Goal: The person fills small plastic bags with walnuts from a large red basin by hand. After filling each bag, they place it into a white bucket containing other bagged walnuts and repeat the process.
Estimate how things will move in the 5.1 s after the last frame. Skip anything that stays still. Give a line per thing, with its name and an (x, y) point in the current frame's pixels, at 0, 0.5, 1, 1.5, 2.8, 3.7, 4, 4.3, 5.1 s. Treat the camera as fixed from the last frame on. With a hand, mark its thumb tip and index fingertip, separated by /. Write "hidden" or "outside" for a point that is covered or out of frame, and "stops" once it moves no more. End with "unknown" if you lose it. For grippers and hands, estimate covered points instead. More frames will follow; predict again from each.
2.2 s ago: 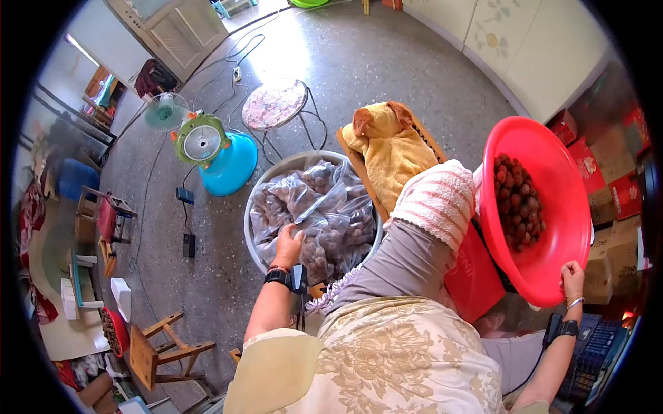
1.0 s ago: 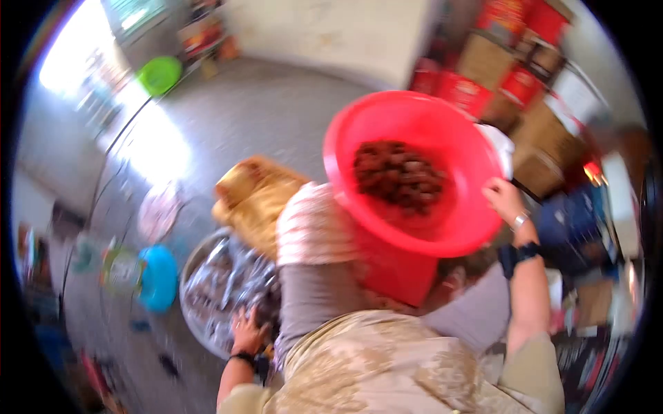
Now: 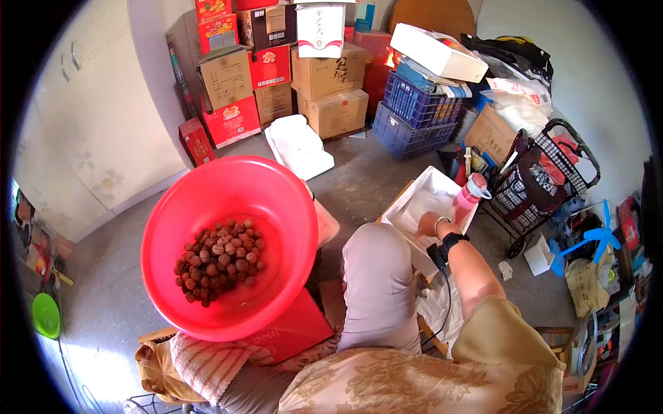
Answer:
small clear plastic bag: hidden hidden (392, 175) (246, 231) (262, 245) (266, 249) (267, 256) (259, 263) (252, 262)
left hand: (248, 411)/(236, 409) (243, 412)/(235, 410) outside (195, 334)/(194, 333) (162, 289)/(150, 286) (215, 318)/(209, 319) (243, 325)/(252, 321) (231, 305)/(231, 309) (238, 257)/(249, 254)
right hand: (415, 233)/(425, 228) (422, 223)/(425, 223) (395, 181)/(403, 177) (247, 237)/(248, 228) (263, 234)/(267, 233) (266, 237)/(270, 236) (269, 248)/(275, 247) (268, 260)/(277, 262) (261, 258)/(266, 254)

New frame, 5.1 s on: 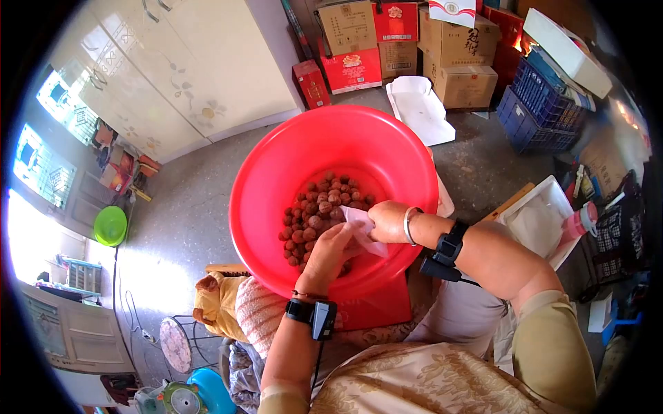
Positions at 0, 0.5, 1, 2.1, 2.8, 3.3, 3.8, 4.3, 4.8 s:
brown walnut: hidden hidden hidden hidden (323, 239) (372, 227) (380, 232) stops
left hand: (351, 222)/(362, 221) (350, 237)/(357, 236) (353, 232)/(361, 229) (352, 230)/(352, 221) (332, 242)/(331, 229) (368, 233)/(373, 217) (329, 238)/(331, 227) (326, 253)/(328, 250) (325, 258)/(329, 249)
right hand: (374, 228)/(380, 224) (367, 217)/(385, 223) (370, 210)/(379, 212) (373, 214)/(381, 212) (374, 222)/(384, 218) (386, 215)/(388, 212) (386, 212)/(389, 212) (380, 218)/(387, 213) (380, 218)/(387, 214)

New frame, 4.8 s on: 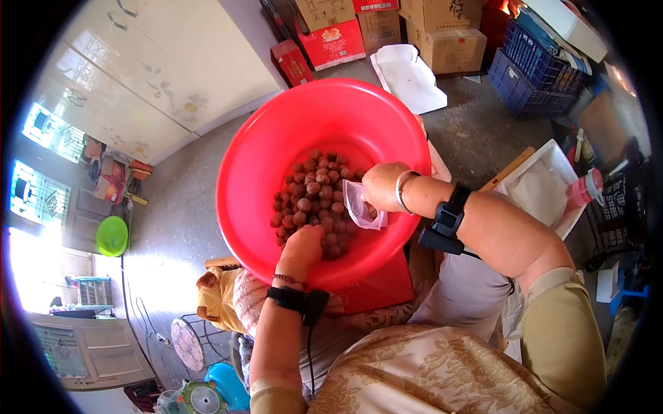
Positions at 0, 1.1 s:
left hand: (316, 243)/(320, 233) (334, 247)/(336, 243)

